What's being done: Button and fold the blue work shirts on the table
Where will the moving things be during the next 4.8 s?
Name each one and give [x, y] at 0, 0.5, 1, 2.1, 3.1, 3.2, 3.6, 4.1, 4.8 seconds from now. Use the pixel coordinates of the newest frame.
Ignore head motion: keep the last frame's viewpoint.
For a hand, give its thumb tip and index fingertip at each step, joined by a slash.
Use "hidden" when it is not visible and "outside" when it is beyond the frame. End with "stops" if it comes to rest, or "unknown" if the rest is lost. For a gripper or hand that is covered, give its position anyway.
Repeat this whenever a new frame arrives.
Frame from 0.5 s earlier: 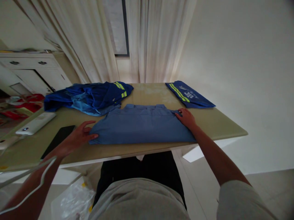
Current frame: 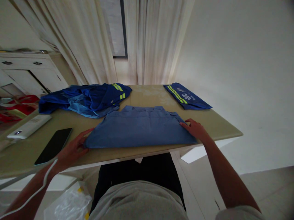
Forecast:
folded light blue work shirt: [142, 128] [139, 137] [138, 138] [138, 133] [201, 115] [200, 95] [189, 96] stops
dark blue work shirt with yellow stripes: [102, 97] [102, 97] [102, 97] [102, 97] [102, 97] [102, 97] [102, 97] [103, 95] [127, 97]
left hand: [93, 148]/[95, 128] [106, 123]/[105, 122] [117, 119]/[115, 120] [127, 111]/[126, 109] [180, 100]/[182, 105] [182, 99]/[186, 104] [144, 111]/[146, 111] [114, 104]/[113, 103] [153, 113]/[156, 108]
right hand: [180, 123]/[184, 123] [178, 121]/[178, 115] [168, 121]/[168, 117] [158, 114]/[157, 107] [188, 73]/[183, 81] unknown

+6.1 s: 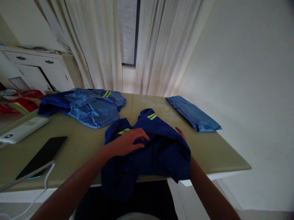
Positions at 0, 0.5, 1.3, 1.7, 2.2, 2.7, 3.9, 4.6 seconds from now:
dark blue work shirt with yellow stripes: [148, 150] [146, 150] [146, 155] [145, 140] [144, 131] [143, 133] [142, 133] [144, 131]
left hand: [145, 148]/[151, 138] [158, 124]/[163, 118] [129, 127]/[126, 125] [133, 106]/[134, 103] [111, 114]/[103, 113] [111, 99]/[114, 108] [116, 97]/[115, 93] [131, 144]/[125, 144]
right hand: [178, 128]/[174, 125] [174, 128]/[172, 120] [162, 118]/[163, 112] [163, 108]/[163, 107] [166, 118]/[168, 113] [166, 119]/[168, 113] [166, 119]/[167, 114] [167, 116]/[166, 115]

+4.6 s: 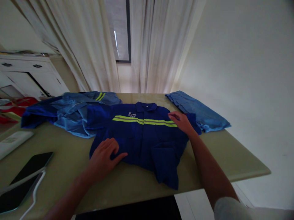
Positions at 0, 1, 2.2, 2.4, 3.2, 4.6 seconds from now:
dark blue work shirt with yellow stripes: [142, 137] [136, 134] [144, 158] [144, 150] [147, 142] [146, 143]
left hand: [127, 156]/[120, 155] [111, 176]/[112, 163] [136, 168]/[136, 151] [141, 146]/[140, 141] [147, 119]/[148, 118] [147, 118]/[148, 119]
right hand: [168, 118]/[167, 116] [156, 128]/[154, 124] [156, 151]/[159, 147] [141, 128]/[145, 123] [155, 121]/[151, 121] [150, 120]/[150, 122]

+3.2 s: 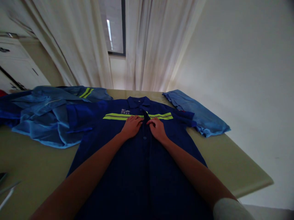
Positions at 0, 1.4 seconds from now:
right hand: [151, 124]/[147, 125] [145, 123]/[146, 125]

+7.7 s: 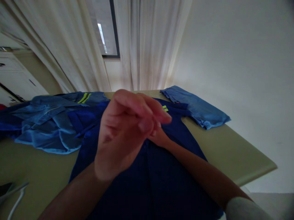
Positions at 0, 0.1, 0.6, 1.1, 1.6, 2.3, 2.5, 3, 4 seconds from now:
dark blue work shirt with yellow stripes: hidden [145, 153] [143, 149] [142, 150] [140, 153] [139, 157] [140, 158] [138, 156] [137, 162]
left hand: [153, 117]/[148, 118] [151, 110]/[146, 110] [140, 126]/[140, 126] [142, 125]/[143, 125] [143, 129]/[144, 129] [143, 137]/[144, 137] [143, 135]/[143, 136] [146, 137]/[146, 137] [155, 159]/[148, 166]

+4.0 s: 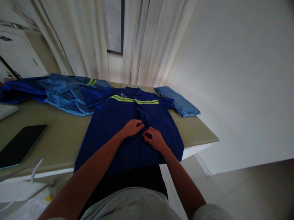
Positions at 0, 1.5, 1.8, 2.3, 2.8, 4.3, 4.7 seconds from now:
left hand: [145, 125]/[140, 128] [144, 125]/[138, 129] [147, 123]/[140, 128] [147, 132]/[148, 128] [146, 130]/[146, 123] stops
right hand: [143, 135]/[143, 136] [142, 134]/[143, 135] [143, 133]/[146, 133] [163, 127]/[166, 126] [165, 126]/[167, 126] [163, 127]/[166, 125] [163, 127]/[166, 125]

